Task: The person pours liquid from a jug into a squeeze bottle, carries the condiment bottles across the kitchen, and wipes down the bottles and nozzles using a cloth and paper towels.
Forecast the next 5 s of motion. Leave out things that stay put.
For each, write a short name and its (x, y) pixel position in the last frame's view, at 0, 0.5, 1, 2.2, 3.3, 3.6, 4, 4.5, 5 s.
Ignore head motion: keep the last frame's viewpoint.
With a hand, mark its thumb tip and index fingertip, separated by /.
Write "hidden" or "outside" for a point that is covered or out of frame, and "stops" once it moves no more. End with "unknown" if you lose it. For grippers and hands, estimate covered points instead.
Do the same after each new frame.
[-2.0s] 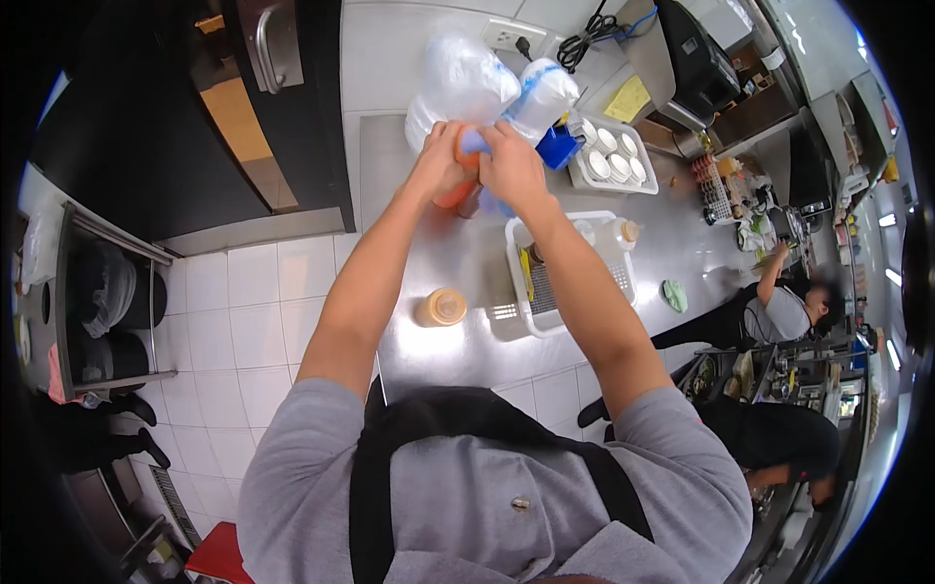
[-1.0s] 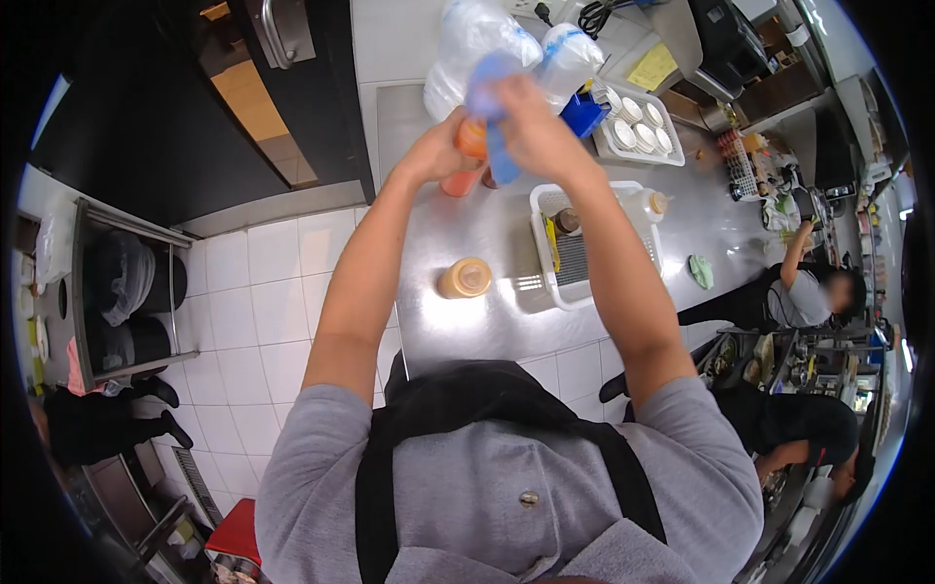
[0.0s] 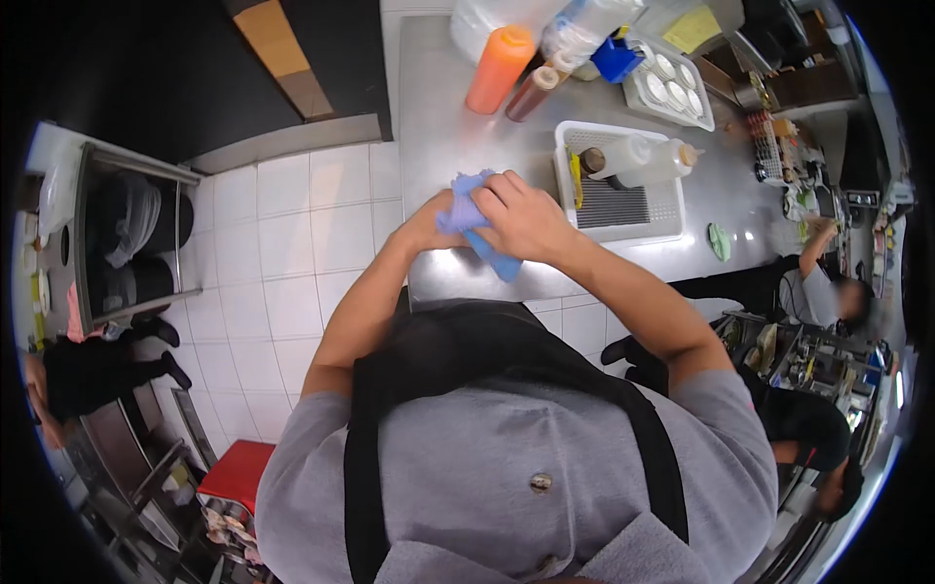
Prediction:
blue cleaning cloth: (475, 219) (478, 226) (487, 215) (537, 209) (546, 215) (526, 267) (512, 202) (564, 261) (611, 231)
yellow sauce squeeze bottle: hidden hidden hidden (630, 230) (686, 243) (710, 308) (710, 251) (703, 274) (743, 269)
left hand: (482, 248)/(496, 202) (483, 259)/(496, 224) (492, 241)/(500, 216) (595, 218)/(578, 159) (597, 177)/(557, 129) (581, 294)/(598, 200) (591, 196)/(550, 120) (580, 254)/(566, 158) (603, 205)/(563, 136)
right hand: (483, 228)/(477, 197) (491, 250)/(492, 216) (477, 231)/(496, 199) (547, 173)/(529, 161) (501, 237)/(569, 173) (500, 324)/(480, 248) (473, 245)/(507, 178) (548, 268)/(521, 232) (597, 259)/(587, 171)

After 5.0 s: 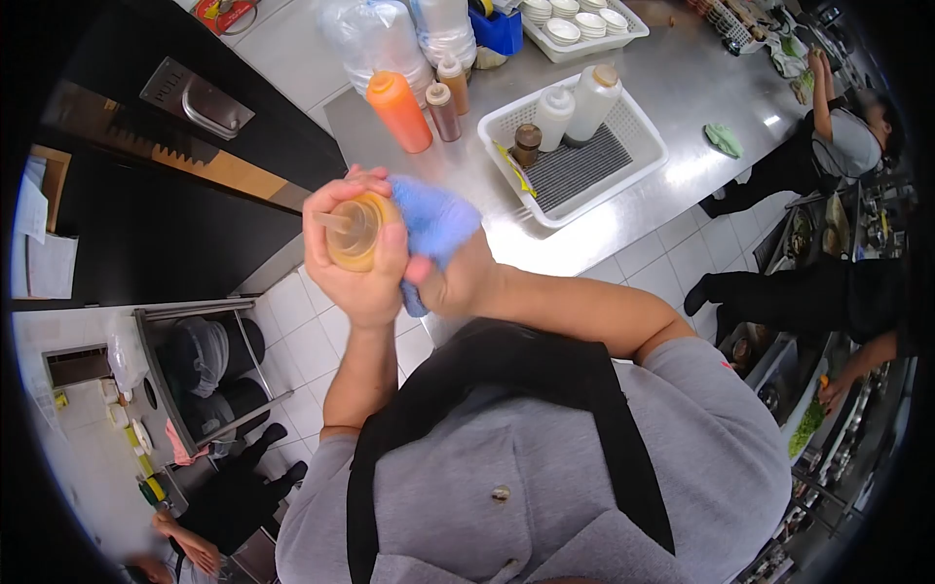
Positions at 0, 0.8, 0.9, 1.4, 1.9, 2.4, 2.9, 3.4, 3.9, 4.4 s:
blue cleaning cloth: (431, 226) (498, 253) (504, 255) (537, 259) (570, 237) (453, 134) (472, 172) (500, 182) (498, 237) (519, 231)
yellow sauce squeeze bottle: (362, 232) (391, 190) (394, 188) (407, 197) stops
slim dark brown sauce squeeze bottle: (444, 112) (444, 112) (444, 112) (442, 101) (445, 108) (414, 73) (414, 93) (443, 138) (458, 202) (461, 176)
left hand: (389, 216)/(350, 180) (401, 167)/(381, 152) (406, 169)/(386, 156) (460, 106)/(428, 85) (460, 96)/(427, 86) (470, 44)/(448, 37) (487, 64)/(458, 65) (477, 66)/(456, 75) (482, 151)/(467, 130) (508, 125)/(467, 125)
right hand: (404, 264)/(391, 189) (509, 188)/(461, 226) (522, 190)/(472, 219) (571, 200)/(512, 216) (625, 182)/(551, 183) (421, 154)/(461, 82) (420, 187)/(441, 103) (452, 245)/(431, 155) (481, 233)/(455, 137) (479, 273)/(455, 191)

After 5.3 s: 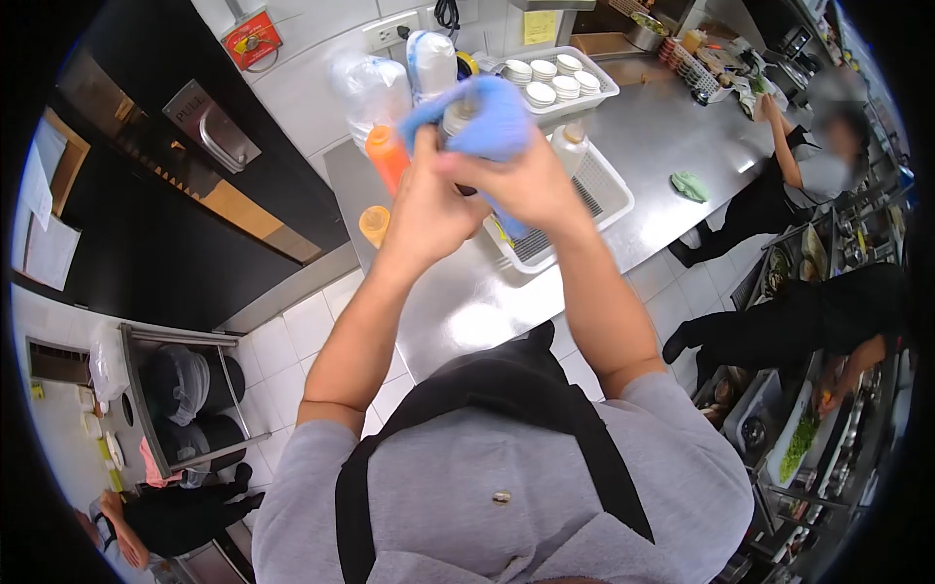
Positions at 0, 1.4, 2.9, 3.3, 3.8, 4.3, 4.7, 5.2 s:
blue cleaning cloth: (482, 128) (465, 134) (475, 210) (482, 227) (533, 307) (576, 292) (545, 269) (370, 268)
yellow sauce squeeze bottle: (377, 228) (377, 228) (377, 228) (377, 228) (377, 228) (377, 228) (377, 228) (314, 250)
slim dark brown sauce squeeze bottle: (463, 149) (459, 182) (434, 156) (443, 172) (436, 166) (429, 157) stops
left hand: (490, 190)/(461, 141) (484, 209)/(455, 174) (467, 164)/(447, 141) (487, 171)/(471, 159) (457, 161)/(427, 154) (457, 186)/(443, 190) (390, 237)/(343, 227) (333, 240)/(313, 228)
right hand: (436, 157)/(448, 117) (412, 153)/(442, 119) (497, 156)/(455, 158) (490, 157)/(456, 190) (563, 271)/(523, 290) (578, 286)/(579, 269) (593, 229)/(555, 227) (353, 306)/(343, 249)

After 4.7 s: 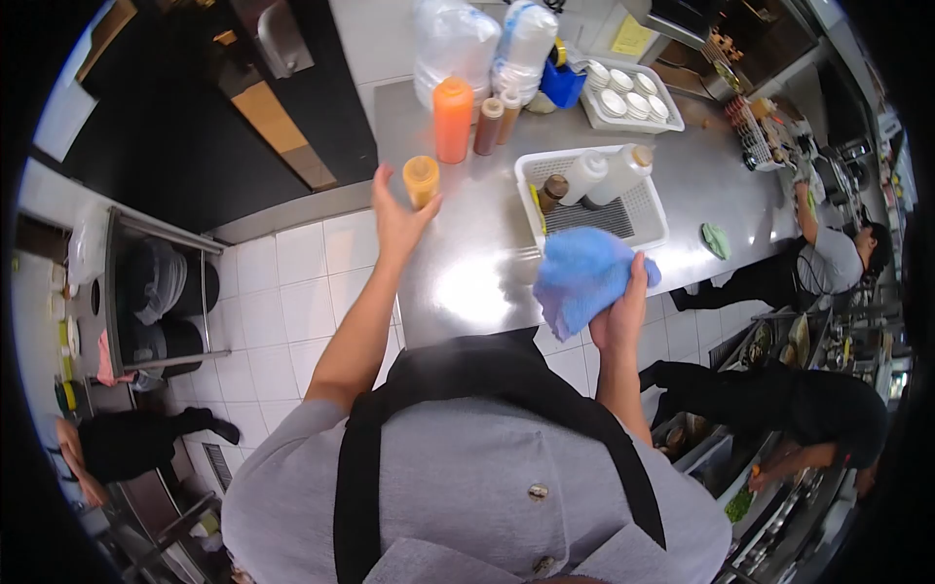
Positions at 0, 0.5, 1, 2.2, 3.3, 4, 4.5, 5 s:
blue cleaning cloth: (584, 277) (415, 221) (440, 350) (478, 408) (418, 261) (479, 182) (477, 192) (491, 219)
yellow sauce squeeze bottle: (422, 182) (360, 186) (361, 359) (450, 505) (258, 461) (444, 242) (433, 264) (405, 265)
left hand: (432, 193)/(386, 167) (392, 180)/(370, 159) (393, 323)/(339, 320) (495, 458)/(424, 475) (275, 436)/(226, 407) (499, 248)/(449, 208) (439, 238)/(406, 190) (415, 215)/(386, 193)
right hand: (643, 256)/(605, 240) (388, 258)/(389, 192) (448, 359)/(373, 289) (462, 454)/(425, 423) (617, 219)/(367, 144) (537, 104)/(452, 128) (503, 144)/(466, 152) (505, 211)/(455, 187)

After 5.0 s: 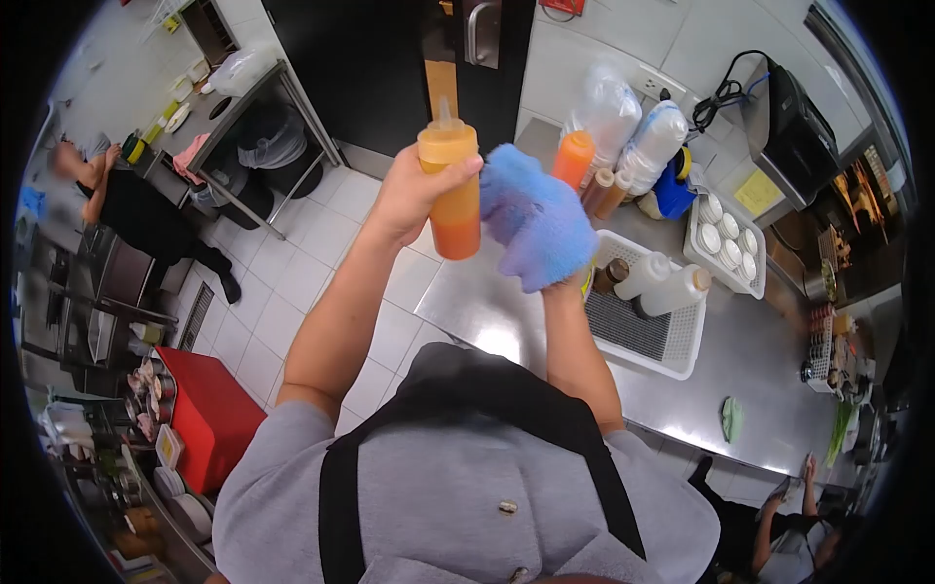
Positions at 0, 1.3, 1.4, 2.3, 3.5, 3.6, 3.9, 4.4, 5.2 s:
blue cleaning cloth: (535, 219) (558, 240) (515, 267) (425, 275) (436, 292) (434, 277) (452, 288) (475, 231) (502, 307)
yellow sauce squeeze bottle: (451, 190) (556, 172) (559, 190) (371, 211) (402, 247) (410, 190) (431, 210) (428, 175) (482, 229)
left hand: (479, 161)/(474, 147) (600, 201)/(570, 151) (585, 230)/(577, 169) (413, 219)/(376, 175) (447, 249)/(441, 209) (447, 192)/(423, 169) (475, 236)/(464, 198) (471, 179)/(424, 138) (521, 255)/(496, 194)
right hand: (546, 214)/(525, 184) (505, 216)/(538, 180) (505, 230)/(531, 185) (406, 256)/(422, 204) (418, 275)/(412, 226) (408, 270)/(418, 219) (441, 266)/(438, 230) (413, 250)/(431, 200) (478, 219)/(469, 206)

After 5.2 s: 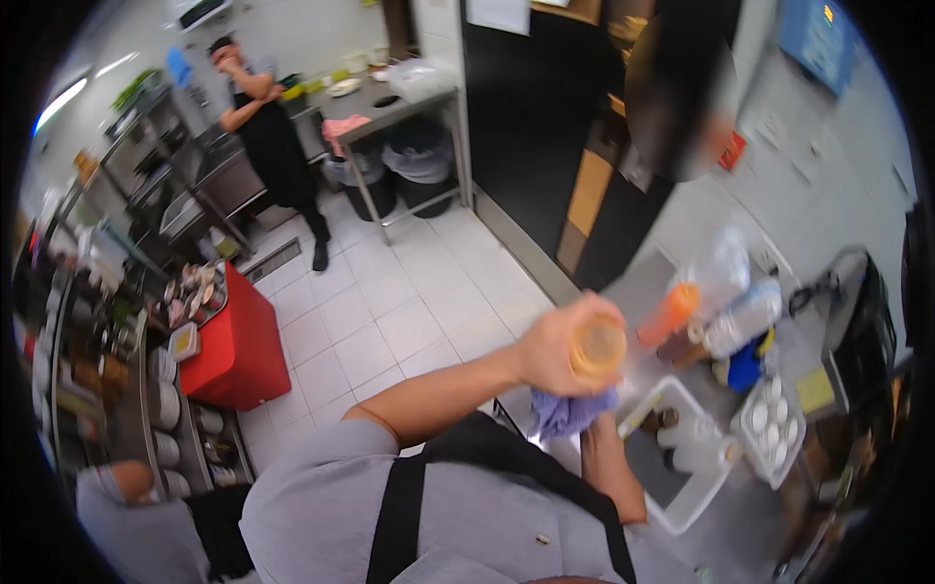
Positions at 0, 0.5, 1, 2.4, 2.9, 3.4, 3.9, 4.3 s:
blue cleaning cloth: (570, 410) (643, 310) (676, 312) (670, 352) (737, 349) (647, 310) (677, 375) (647, 317)
yellow sauce squeeze bottle: (595, 349) (632, 296) (622, 275) (620, 333) (617, 300) (651, 265) (638, 368) (659, 284)
left hand: (613, 381)/(617, 328) (624, 242)/(643, 224) (627, 335)/(628, 306) (608, 387)/(616, 358) (617, 354)/(612, 336) (631, 363)/(634, 313) (604, 418)/(638, 387) (633, 352)/(638, 317)
right hand: (587, 333)/(583, 318) (600, 312)/(645, 260) (665, 325)/(646, 295) (622, 350)/(647, 325) (767, 367)/(758, 336) (634, 304)/(704, 281) (650, 414)/(643, 328) (637, 297)/(659, 289)

